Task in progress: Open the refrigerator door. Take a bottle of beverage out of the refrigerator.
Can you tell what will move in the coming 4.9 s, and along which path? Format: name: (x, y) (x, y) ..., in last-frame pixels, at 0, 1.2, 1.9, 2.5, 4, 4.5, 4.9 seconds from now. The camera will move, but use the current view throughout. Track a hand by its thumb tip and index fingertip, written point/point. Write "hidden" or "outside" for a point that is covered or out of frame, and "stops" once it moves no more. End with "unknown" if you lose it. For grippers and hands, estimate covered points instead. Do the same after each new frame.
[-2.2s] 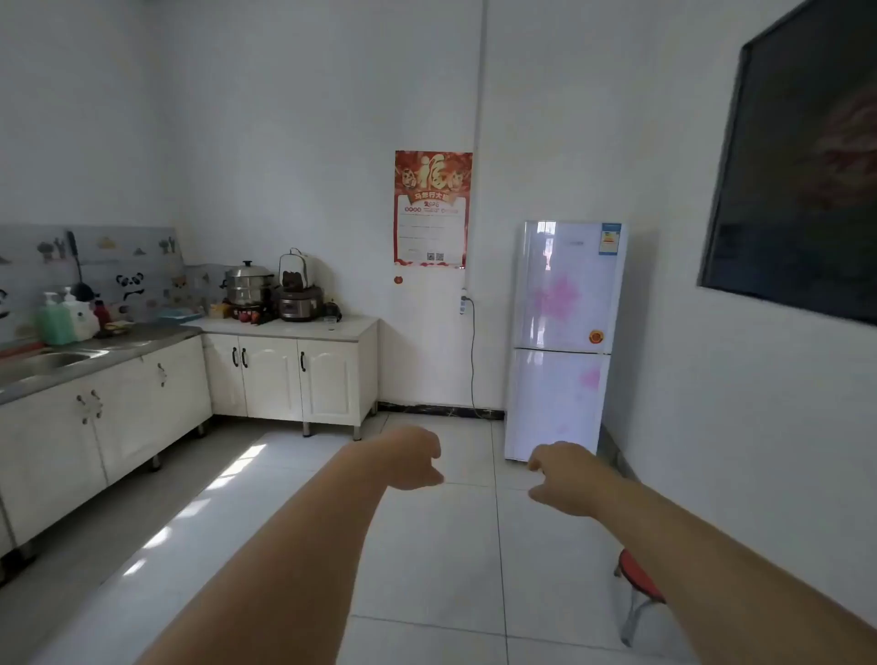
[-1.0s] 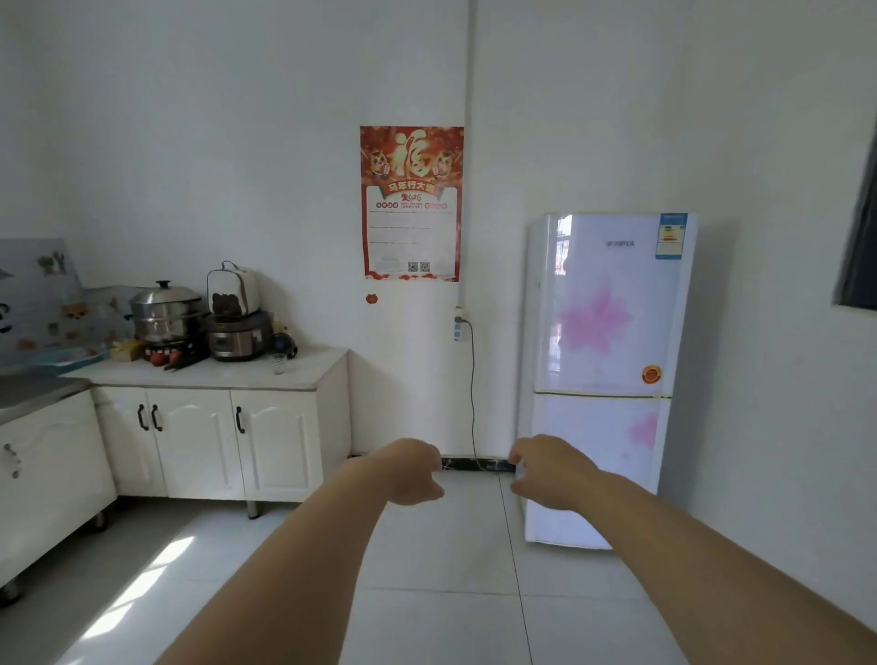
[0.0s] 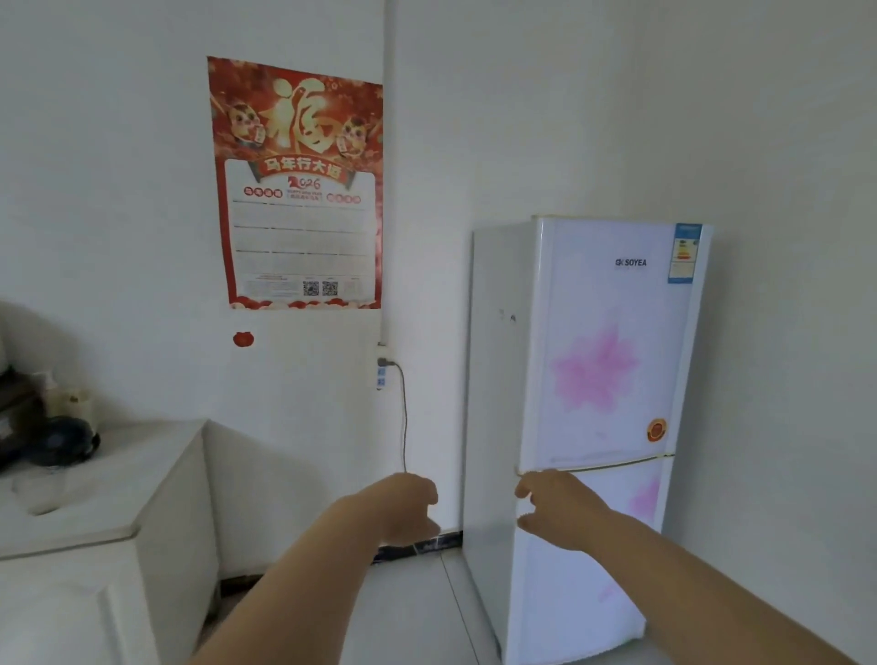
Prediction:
upper refrigerator door with pink flower: (615, 343) (615, 343) (599, 334) (594, 327) (709, 344) (718, 327) (705, 302)
left hand: (438, 517)/(437, 486) (509, 305)/(508, 285) (529, 288)/(532, 271) (528, 288)/(530, 270) (684, 355)/(694, 328) (718, 376)/(732, 352) (730, 377)/(746, 355)
right hand: (516, 514)/(515, 484) (522, 310)/(522, 287) (533, 289)/(534, 269) (547, 294)/(552, 269) (736, 384)/(747, 354) (805, 384)/(819, 351) (782, 395)/(796, 364)

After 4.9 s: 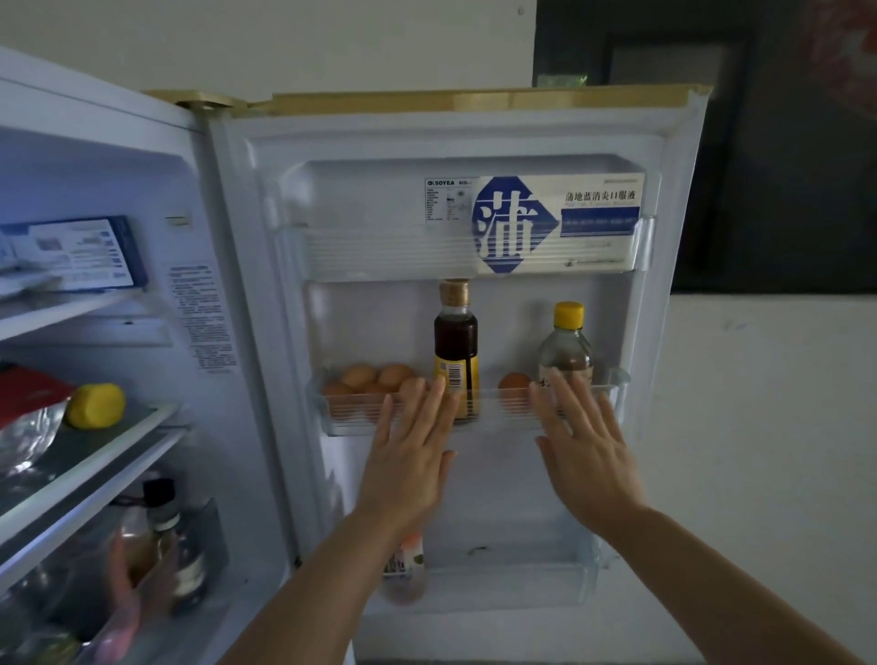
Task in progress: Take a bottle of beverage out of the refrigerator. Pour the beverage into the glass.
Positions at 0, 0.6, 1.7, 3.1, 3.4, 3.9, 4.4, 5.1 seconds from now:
red-labelled beverage bottle: (403, 551) (403, 551) (410, 538) outside hidden hidden hidden hidden
white bottle cap: hidden hidden (403, 479) outside hidden hidden hidden hidden
left hand: (449, 446)/(450, 391) (433, 455)/(430, 402) (344, 582)/(329, 538) unknown
right hand: (539, 445)/(536, 384) (482, 503)/(477, 460) (381, 528)/(405, 503) unknown

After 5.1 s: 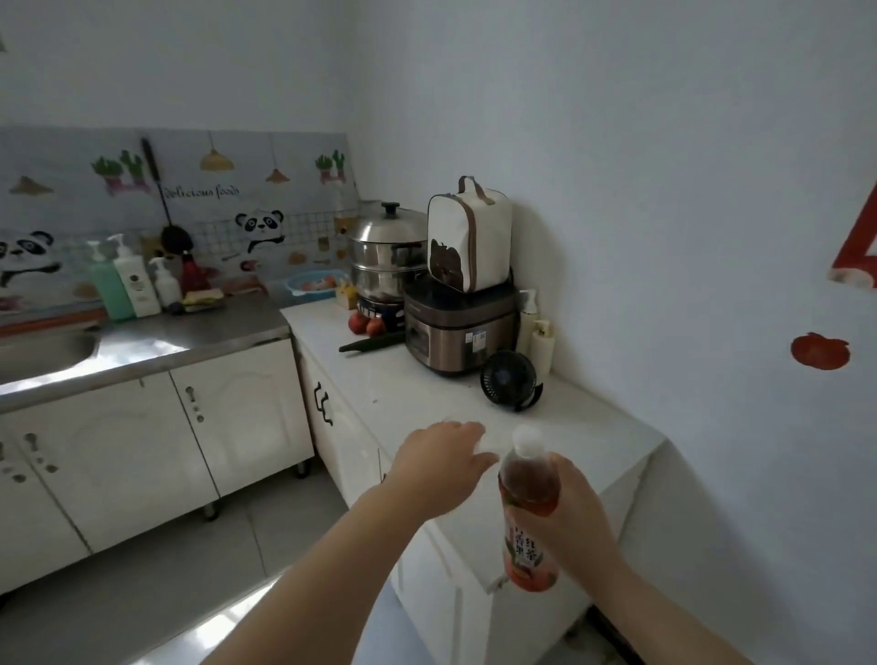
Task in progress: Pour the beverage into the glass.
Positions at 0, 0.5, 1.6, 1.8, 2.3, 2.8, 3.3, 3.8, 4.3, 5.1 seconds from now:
red-labelled beverage bottle: (529, 513) (490, 443) (501, 406) (504, 407) (505, 408) (512, 414) (524, 416) (529, 416) (536, 418) (542, 420)
white bottle cap: (529, 440) hidden (484, 360) (486, 362) (483, 365) (466, 357) (444, 379) (447, 383) (450, 385) hidden
left hand: (496, 444)/(484, 420) (491, 382)/(495, 374) (492, 360)/(480, 360) (477, 361)/(490, 360) (482, 365)/(484, 366) (478, 359)/(456, 362) (458, 379)/(441, 381) (460, 382)/(445, 385) (464, 384)/(449, 385) (470, 386)/(454, 385)
right hand: (501, 500)/(523, 471) (467, 435)/(489, 406) (484, 407)/(495, 371) (488, 406)/(498, 370) (488, 407)/(497, 370) (494, 413)/(501, 376) (505, 427)/(502, 392) (511, 428)/(501, 394) (518, 430)/(508, 398) (526, 432)/(514, 402)

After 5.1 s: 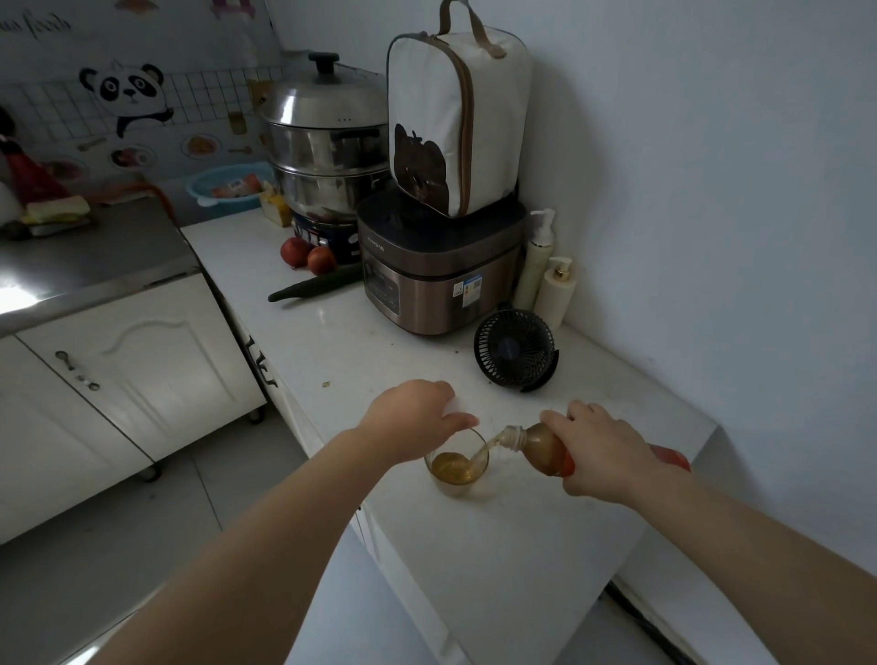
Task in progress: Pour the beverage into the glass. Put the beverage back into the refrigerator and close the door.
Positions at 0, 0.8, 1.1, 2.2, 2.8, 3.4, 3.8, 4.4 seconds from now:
red-labelled beverage bottle: (586, 455) (589, 457) (584, 459) (559, 421) (559, 406) (546, 405) (545, 403) (571, 415)
white bottle cap: hidden hidden hidden (521, 338) (535, 321) (521, 319) (519, 313) (564, 320)
left hand: (475, 411)/(447, 397) (480, 415)/(452, 398) (476, 418)/(448, 406) (526, 341)/(531, 331) (545, 301)/(536, 309) (528, 311)/(531, 318) (537, 309)/(515, 317) (580, 319)/(573, 302)
right hand: (562, 474)/(540, 418) (564, 479)/(540, 422) (559, 483)/(536, 420) (525, 415)/(533, 339) (526, 399)/(538, 324) (513, 397)/(524, 326) (512, 395)/(526, 323) (546, 405)/(565, 334)

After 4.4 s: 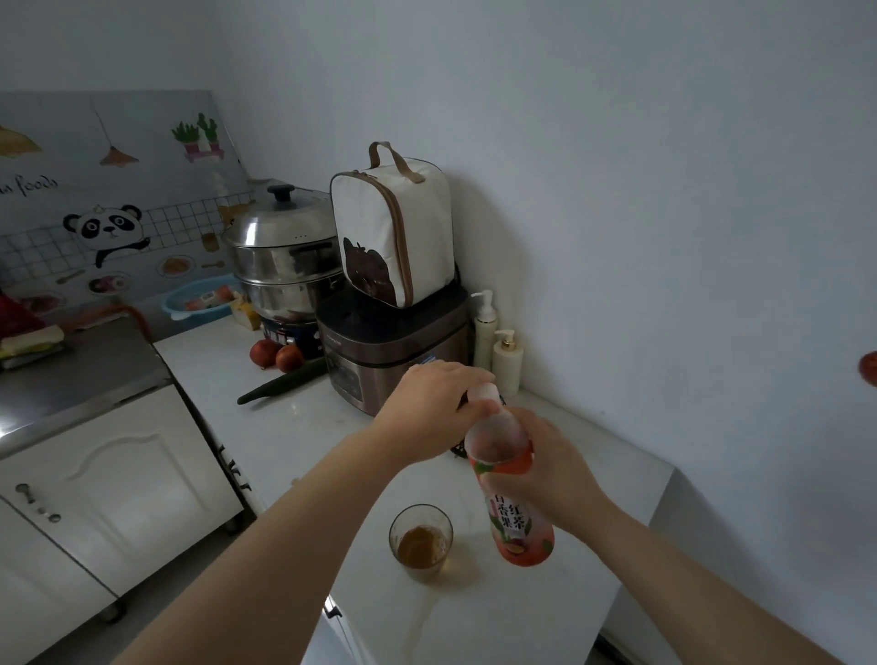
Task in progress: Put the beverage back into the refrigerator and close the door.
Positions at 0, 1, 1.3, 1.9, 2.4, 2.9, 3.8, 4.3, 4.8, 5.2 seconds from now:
red-labelled beverage bottle: (507, 480) outside hidden hidden hidden hidden hidden hidden hidden hidden
left hand: (494, 393)/(491, 377) outside unknown

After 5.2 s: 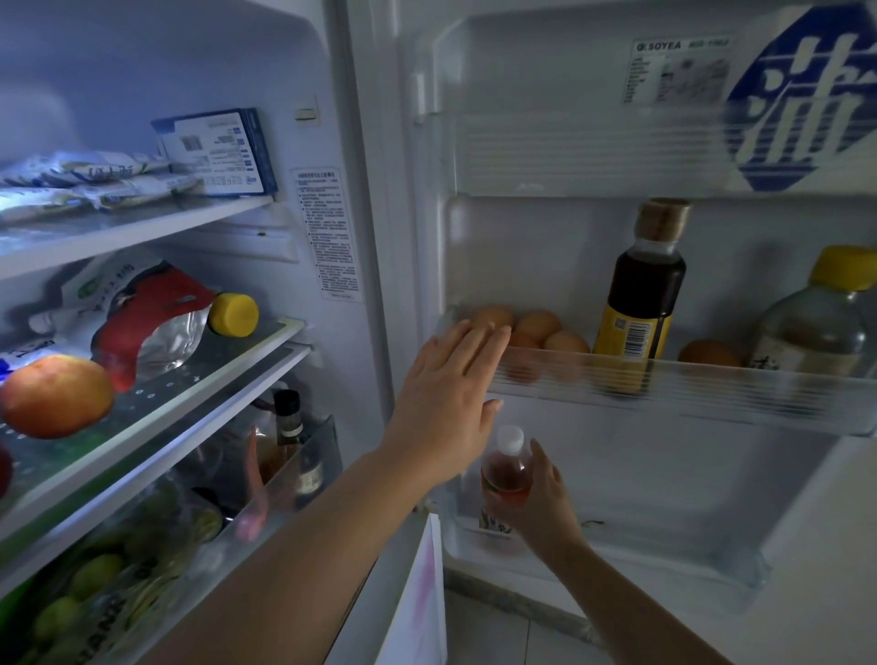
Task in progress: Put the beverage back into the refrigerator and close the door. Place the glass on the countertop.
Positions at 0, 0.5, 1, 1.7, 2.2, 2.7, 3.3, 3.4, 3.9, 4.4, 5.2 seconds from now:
upper refrigerator door with pink flower: (630, 288) (630, 288) (630, 288) (630, 288) (639, 424) (460, 433) (144, 470) (143, 459) (118, 523) (118, 523) hidden
red-labelled beverage bottle: (504, 490) (473, 497) (473, 497) (473, 497) (473, 497) (473, 497) hidden hidden hidden hidden hidden
left hand: (489, 408)/(491, 333) (512, 400)/(503, 322) (567, 406)/(556, 322) (493, 550)/(463, 427) outside unknown
right hand: (476, 495)/(528, 440) (673, 428)/(688, 364) (690, 433)/(708, 358) outside/(734, 637) unknown

